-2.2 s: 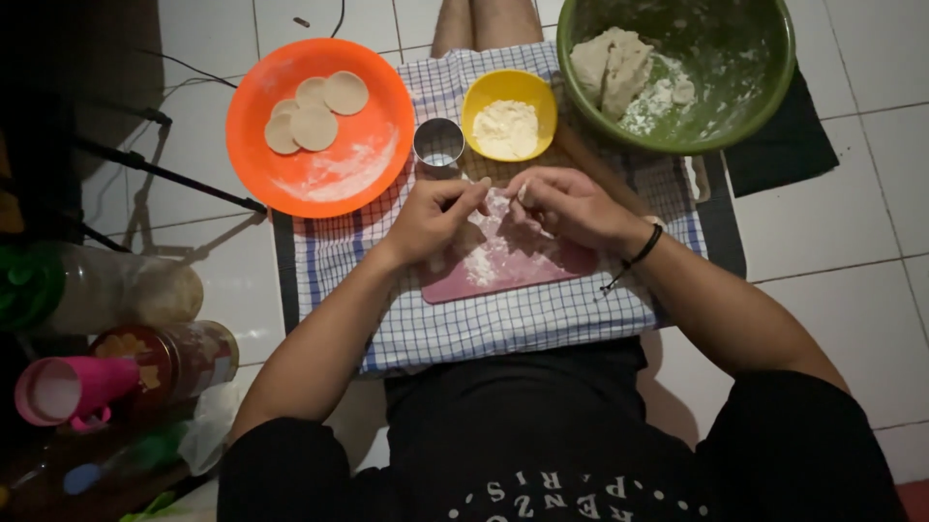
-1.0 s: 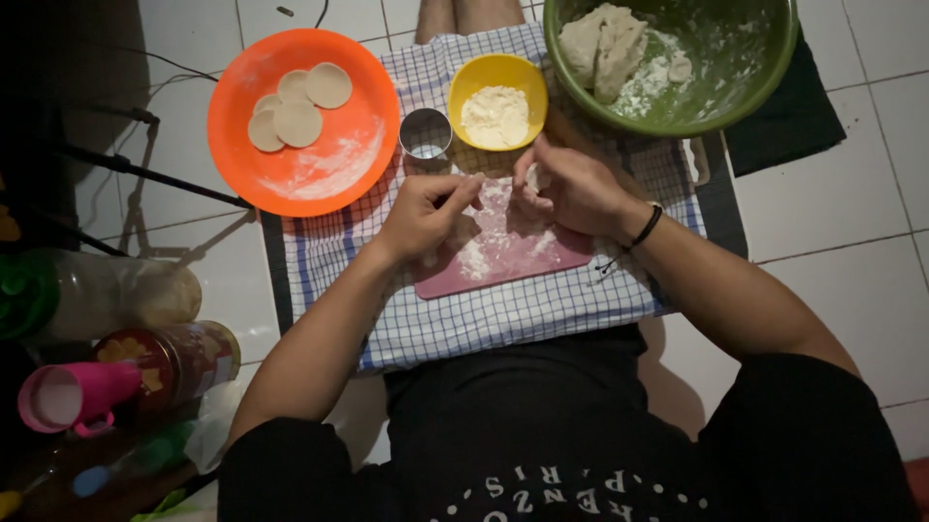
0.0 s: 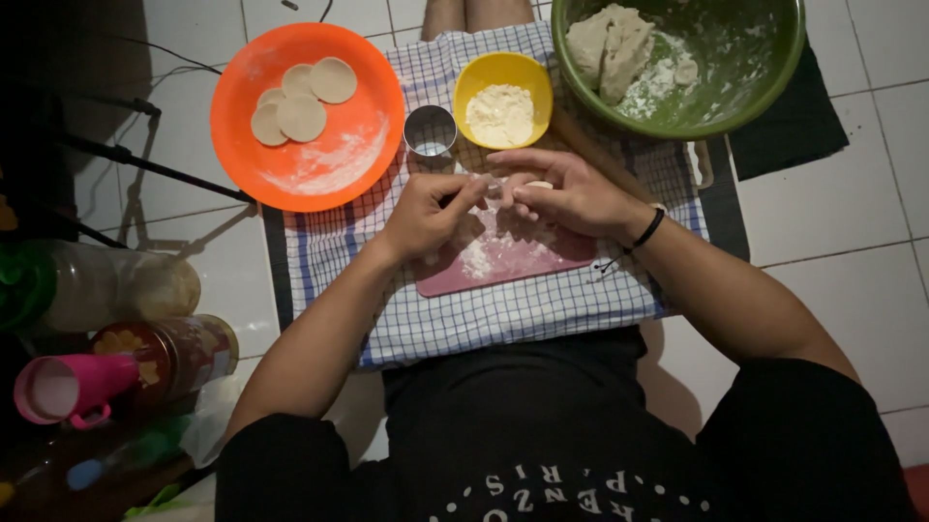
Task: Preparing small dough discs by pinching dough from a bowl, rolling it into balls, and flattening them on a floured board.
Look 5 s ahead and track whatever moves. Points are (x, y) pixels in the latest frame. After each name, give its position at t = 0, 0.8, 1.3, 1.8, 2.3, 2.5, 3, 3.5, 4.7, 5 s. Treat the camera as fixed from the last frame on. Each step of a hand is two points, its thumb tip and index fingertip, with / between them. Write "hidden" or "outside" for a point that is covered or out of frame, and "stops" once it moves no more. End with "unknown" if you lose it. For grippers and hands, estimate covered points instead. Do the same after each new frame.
small piece of dough: (537, 187) (535, 182) (534, 179) (525, 185) (517, 190) (521, 193) (520, 175) (515, 176) (509, 184) (501, 185)
left hand: (487, 185)/(488, 214) (486, 189)/(486, 216) (488, 191)/(487, 216) (485, 189)/(484, 214) (486, 188)/(483, 216) (482, 191)/(481, 217) (486, 189)/(485, 213) (495, 196)/(494, 192) (497, 193)/(501, 187) (509, 208)/(504, 175)
right hand: (520, 194)/(497, 157) (565, 154)/(571, 218) (528, 182)/(516, 184) (513, 195)/(507, 191) (513, 206)/(499, 192) (518, 201)/(501, 200) (527, 168)/(504, 174) (519, 168)/(498, 162) (513, 182)/(514, 161) (511, 181)/(510, 177)

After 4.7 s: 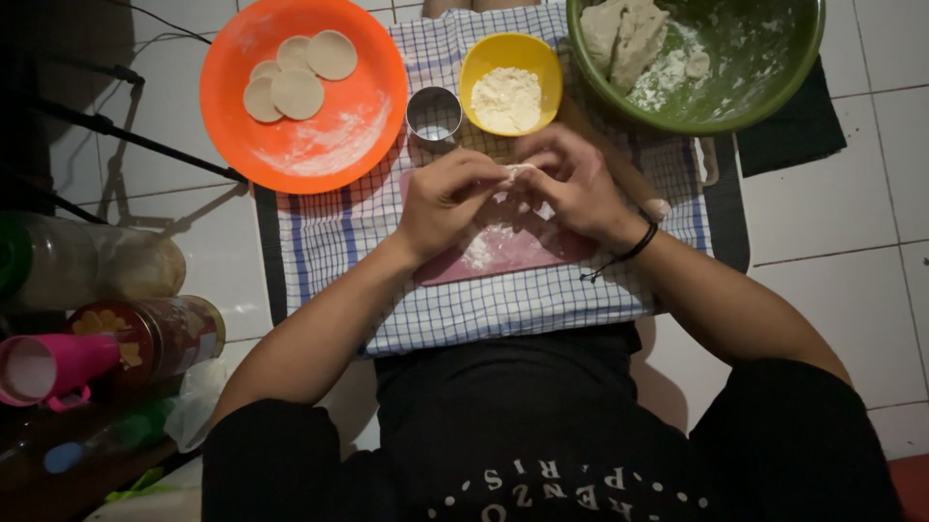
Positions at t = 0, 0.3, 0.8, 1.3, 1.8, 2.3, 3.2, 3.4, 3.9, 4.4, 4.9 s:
left hand: (504, 182)/(508, 175) (516, 198)/(512, 163) (507, 185)/(508, 174) (506, 185)/(503, 175) (503, 185)/(503, 178) (495, 179)/(497, 171) (489, 166)/(488, 148) (488, 164)/(491, 148) (501, 182)/(503, 161) (501, 185)/(501, 166) (505, 181)/(496, 157)
right hand: (519, 171)/(520, 149) (517, 170)/(516, 165) (516, 170)/(506, 164) (519, 168)/(515, 169) (521, 163)/(518, 167) (525, 165)/(512, 164) (517, 179)/(515, 170) (512, 181)/(512, 169) (518, 176)/(511, 172) (514, 175)/(510, 162) (517, 174)/(514, 174)

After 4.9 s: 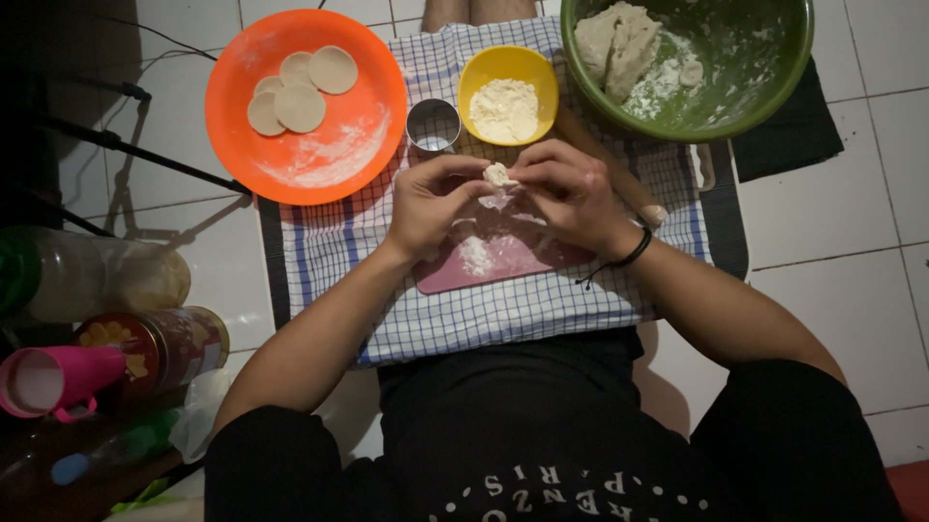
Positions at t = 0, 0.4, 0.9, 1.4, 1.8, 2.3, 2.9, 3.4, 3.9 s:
right hand: (513, 180)/(511, 180) (523, 183)/(511, 185) (518, 182)/(513, 185) (511, 183)/(511, 180) (508, 195)/(505, 192) (508, 184)/(504, 194) (504, 187)/(501, 171) (510, 177)/(494, 173) (520, 169)/(512, 156)

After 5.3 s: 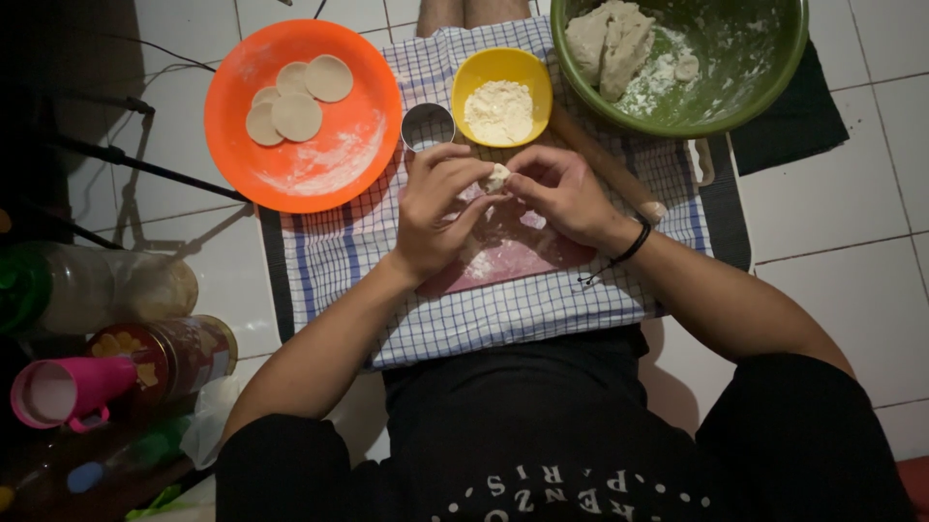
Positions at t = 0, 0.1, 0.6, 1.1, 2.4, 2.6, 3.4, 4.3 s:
small piece of dough: (496, 177) (495, 177) (467, 156) (467, 161) (466, 153) (468, 159) (492, 120) (518, 72)
left hand: (502, 194)/(492, 164) (503, 192)/(493, 164) (480, 171)/(459, 136) (485, 177)/(463, 140) (472, 170)/(457, 137) (482, 177)/(465, 145) (502, 127)/(504, 106) (514, 73)/(523, 49)
right hand: (506, 180)/(502, 173) (505, 180)/(502, 181) (514, 186)/(504, 177) (504, 209)/(534, 213) (507, 212)/(502, 213) (508, 216)/(517, 210) (516, 210)/(515, 209) (521, 211)/(513, 203)

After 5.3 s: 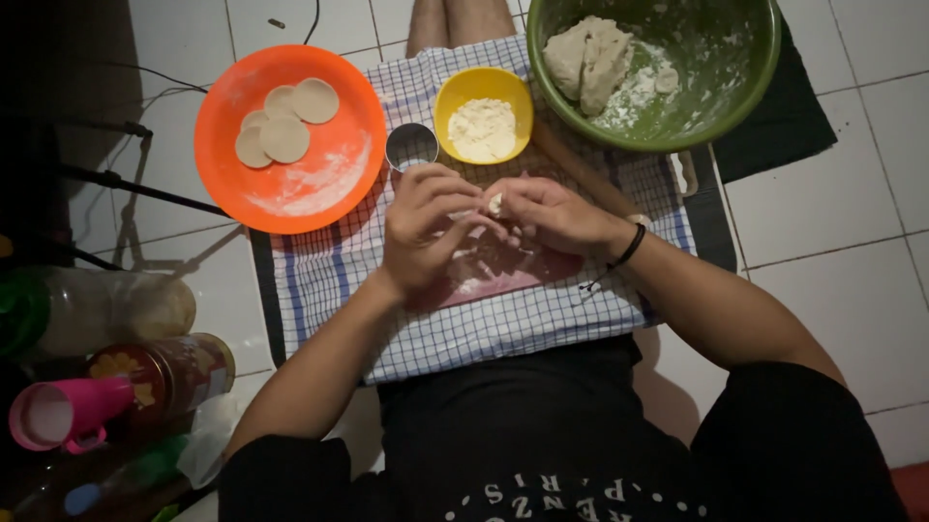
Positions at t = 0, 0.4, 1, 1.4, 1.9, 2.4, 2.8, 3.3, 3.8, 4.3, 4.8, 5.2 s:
small piece of dough: (496, 204) (499, 205) (502, 199) (492, 198) (488, 204) (506, 200) (498, 196) (496, 207) (500, 209) (494, 209) (489, 221) (492, 227)
left hand: (486, 211)/(483, 204) (454, 192)/(460, 190) stops
right hand: (511, 191)/(485, 207) (502, 194)/(483, 211) (503, 186)/(488, 204) (499, 183)/(466, 168) (499, 208)/(469, 194) (499, 198)/(501, 229) (514, 174)/(474, 191) (492, 202)/(477, 216) (497, 201)/(484, 216) (493, 212)/(480, 210) (490, 236)/(473, 212) (498, 234)/(484, 219)

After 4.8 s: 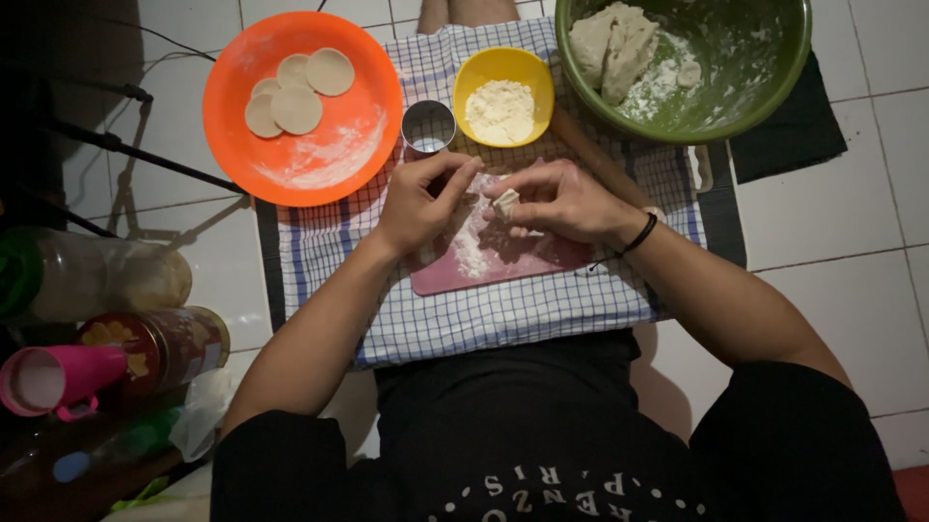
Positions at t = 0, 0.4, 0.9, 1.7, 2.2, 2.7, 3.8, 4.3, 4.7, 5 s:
small piece of dough: (505, 203) (506, 210) (502, 207) (508, 134) (479, 96) (487, 116) (517, 100) (507, 104) (509, 133) (511, 158)
right hand: (505, 218)/(489, 193) (512, 217)/(498, 201) (511, 218)/(495, 194) (515, 146)/(513, 128) (475, 110)/(481, 92) (497, 118)/(479, 98) (490, 110)/(479, 76) (495, 113)/(495, 102) (491, 90)/(480, 64) (518, 150)/(506, 146)

